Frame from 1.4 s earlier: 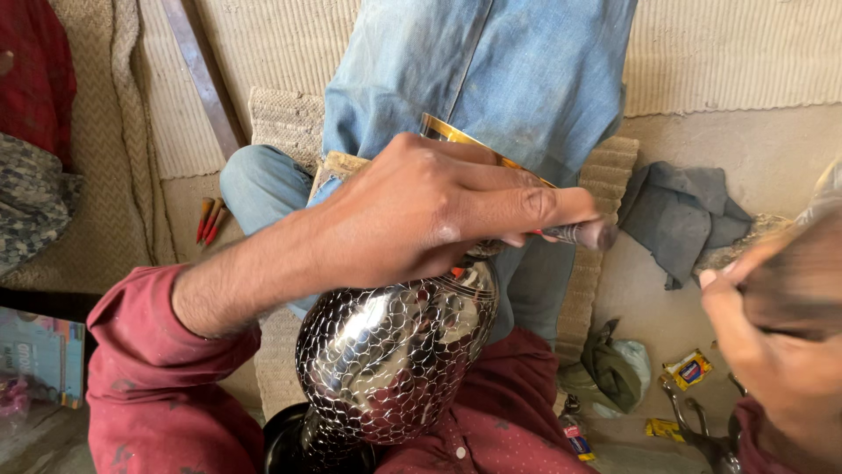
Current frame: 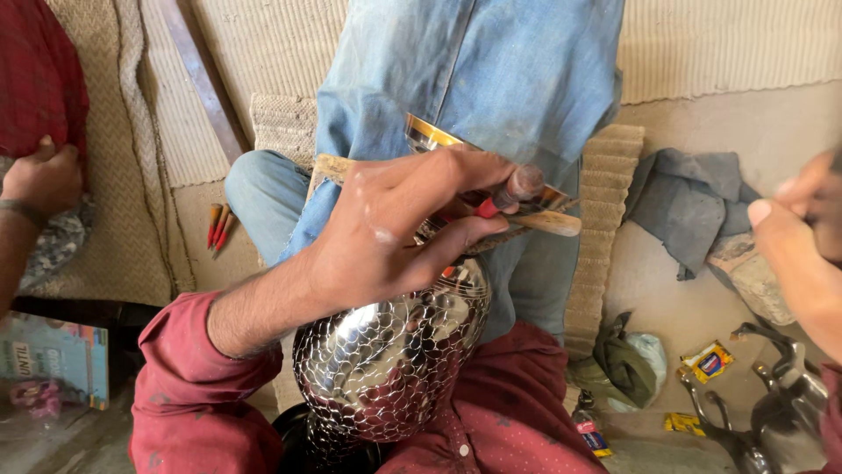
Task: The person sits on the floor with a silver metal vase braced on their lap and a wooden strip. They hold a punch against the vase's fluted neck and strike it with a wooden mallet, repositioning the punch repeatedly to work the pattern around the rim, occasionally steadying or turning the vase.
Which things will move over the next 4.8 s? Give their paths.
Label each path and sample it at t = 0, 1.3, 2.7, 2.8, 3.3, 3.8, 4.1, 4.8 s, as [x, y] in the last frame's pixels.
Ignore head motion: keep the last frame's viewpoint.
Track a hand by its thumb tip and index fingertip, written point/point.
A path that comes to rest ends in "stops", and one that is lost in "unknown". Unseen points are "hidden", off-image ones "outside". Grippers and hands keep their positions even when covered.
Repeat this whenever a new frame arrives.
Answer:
red-banded metal punch: [503, 198] [553, 217] [440, 184] [350, 148] [334, 207] [348, 220] [350, 207] [381, 177]
dark wooden mallet: [829, 211] [705, 239] [609, 117] [607, 144] [567, 377] [531, 333] [537, 366] [662, 336]
engraved silver metal vase: [391, 336] [391, 336] [391, 336] [391, 336] [395, 338] [397, 324] [396, 355] [393, 357]
left hand: [501, 225]/[505, 166] [506, 239]/[586, 184] [453, 220]/[426, 162] [397, 182]/[342, 128] [356, 226]/[337, 182] [355, 228]/[358, 202] [363, 228]/[358, 189] [383, 210]/[392, 166]
right hand: [755, 215]/[769, 202] [664, 280]/[751, 265] [709, 201]/[693, 86] [683, 249]/[726, 122] [528, 468]/[516, 380] [521, 432]/[499, 350] [533, 470]/[503, 387] [574, 391]/[604, 328]

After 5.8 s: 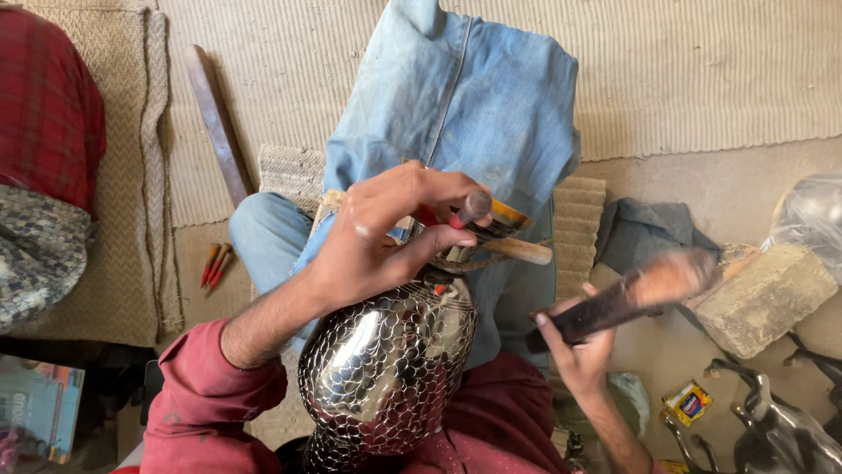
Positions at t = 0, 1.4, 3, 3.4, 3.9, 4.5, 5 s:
red-banded metal punch: [466, 215] [483, 212] [469, 206] [489, 214] [511, 232] [521, 267] [475, 205]
dark wooden mallet: [625, 300] [786, 287] [644, 172] [762, 274] [625, 241] [677, 318] [747, 276]
left hand: [468, 240]/[474, 198] [471, 232]/[492, 181] [463, 232]/[465, 183] [474, 236]/[504, 181] [456, 247]/[532, 198] [437, 270]/[541, 248] [467, 224]/[476, 180]
right hand: [541, 316]/[559, 305] [706, 279]/[728, 279] [733, 197]/[669, 197] [713, 273]/[730, 275] [640, 276]/[678, 248] [626, 292]/[668, 286] [696, 277]/[714, 267]

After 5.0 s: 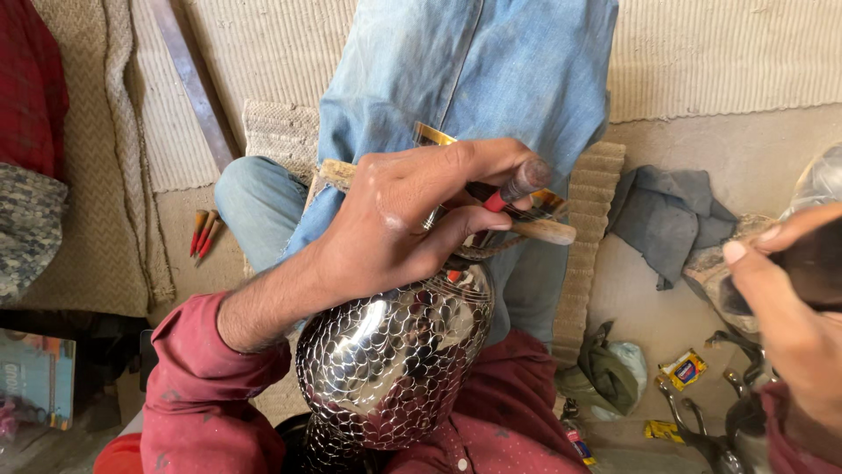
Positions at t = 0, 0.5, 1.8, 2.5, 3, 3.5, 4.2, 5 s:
red-banded metal punch: [510, 191] [493, 175] [500, 197] [570, 213] [609, 246] [549, 232] [489, 172] [500, 183]
dark wooden mallet: [805, 270] [649, 118] [730, 110] [763, 194] [661, 259] [785, 298] [683, 141] [680, 102]
left hand: [496, 213]/[516, 161] [490, 206]/[496, 152] [502, 223]/[484, 177] [543, 232]/[596, 187] [506, 253]/[634, 212] [460, 235]/[573, 212] [471, 202]/[500, 129] [488, 216]/[494, 156]
right hand: [742, 268]/[766, 259] [717, 235]/[655, 228] [745, 233]/[735, 163] [696, 266]/[725, 251] [636, 301]/[696, 264] [703, 284]/[780, 255] [729, 220]/[732, 188] [745, 166]/[768, 162]

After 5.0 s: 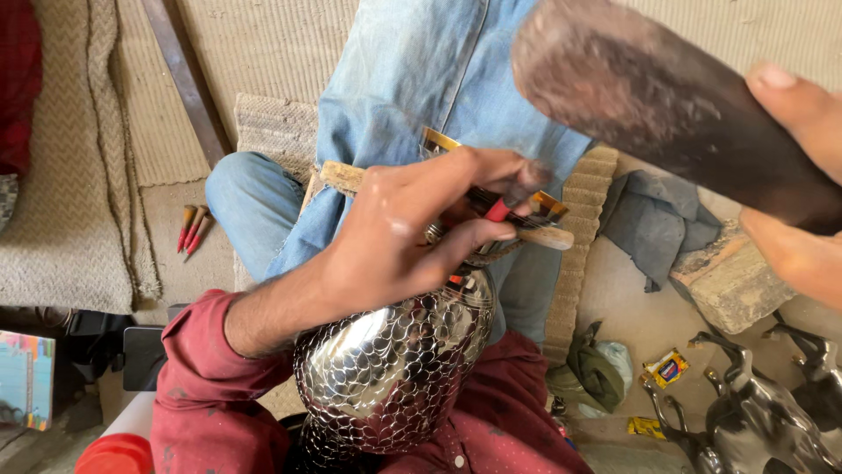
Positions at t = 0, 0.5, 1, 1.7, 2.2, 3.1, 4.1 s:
red-banded metal punch: [509, 199] [580, 235] [593, 298] [530, 208] [480, 177] [346, 211] [353, 260]
dark wooden mallet: [678, 116] [776, 213] [652, 310] [765, 295] [678, 112] [563, 362] [525, 364]
left hand: [495, 230]/[506, 172] [500, 253]/[599, 221] [513, 273]/[590, 272] [505, 234]/[553, 168] [477, 213]/[482, 141] [372, 229]/[348, 194] [351, 278]/[362, 249]
right hand: [737, 181]/[760, 178] [701, 285]/[784, 237] [649, 320]/[749, 326] [712, 274]/[758, 271] [724, 191]/[706, 156] [519, 446]/[513, 361] [523, 454]/[495, 379]

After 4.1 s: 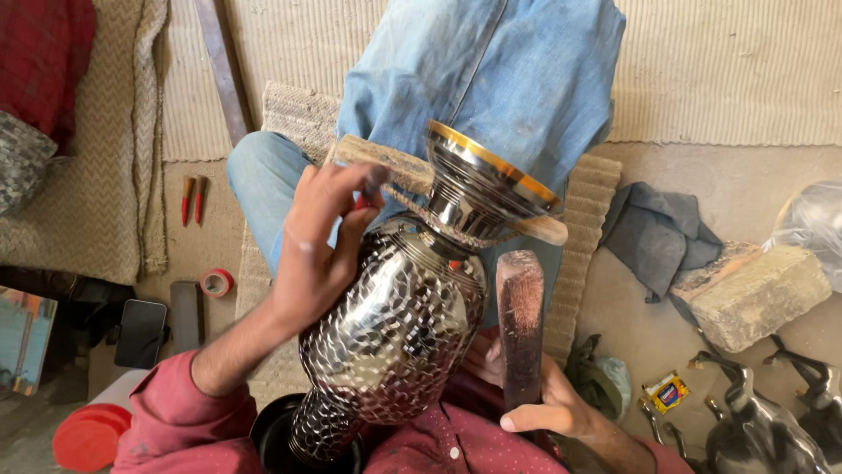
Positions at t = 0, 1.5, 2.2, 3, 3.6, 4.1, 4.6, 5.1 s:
red-banded metal punch: [367, 192] [337, 188] [322, 232] [328, 254] [540, 216] [538, 210] [538, 205] [591, 235]
dark wooden mallet: [521, 336] [632, 208] [625, 202] [621, 218] [699, 280] [784, 320] [797, 323] [754, 270]
pale wooden strip with cord: [447, 191] [459, 179] [453, 181] [453, 187] [477, 192] stops
left hand: [363, 214]/[376, 178] [356, 203]/[347, 168] [339, 240]/[330, 211] [335, 257]/[335, 235] [529, 230]/[572, 186] [509, 219]/[564, 187] [516, 224]/[561, 176] [488, 233]/[613, 202]
right hand: [515, 423]/[490, 351] [549, 230]/[574, 220] [557, 208]/[584, 198] [565, 235]/[593, 206] [587, 303]/[629, 275] [700, 312]/[732, 314] [738, 309]/[757, 317] [674, 300]/[753, 293]

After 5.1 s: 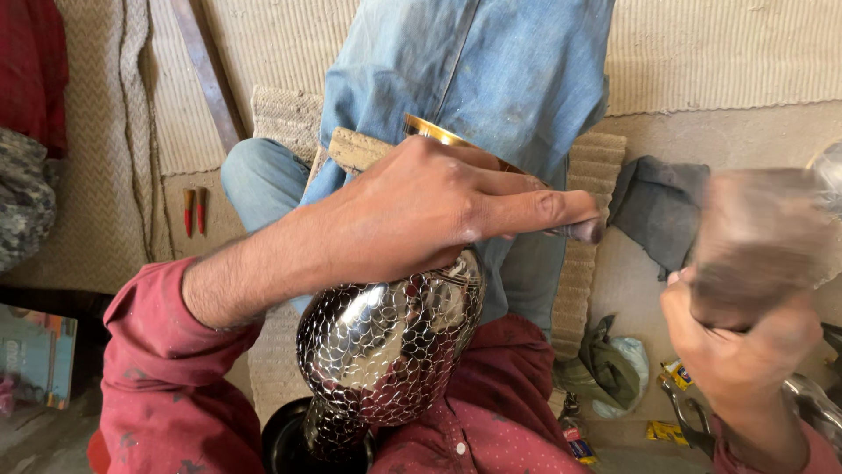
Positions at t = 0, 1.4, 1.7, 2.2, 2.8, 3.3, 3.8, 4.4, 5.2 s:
red-banded metal punch: [568, 228] [538, 166] [553, 161] [576, 183] [575, 225] [531, 158] [508, 150] [506, 151] [523, 169]
dark wooden mallet: [756, 248] [728, 153] [813, 242] [729, 208] [694, 266] [787, 218] [732, 85] [682, 105] [766, 111]
left hand: [465, 230]/[587, 192] [518, 197]/[558, 128] [535, 193]/[577, 129] [496, 205]/[617, 143] [469, 221]/[601, 191] [510, 181]/[541, 125] [494, 177]/[501, 126] [494, 179]/[490, 132] [523, 191]/[522, 148]
right hand: [675, 282]/[753, 274] [734, 234]/[816, 173] [731, 260]/[730, 243] [667, 245]/[747, 200] [661, 263]/[706, 256] [705, 246]/[720, 226] [717, 193]/[718, 152] [720, 201]/[719, 134] [726, 221]/[723, 205]

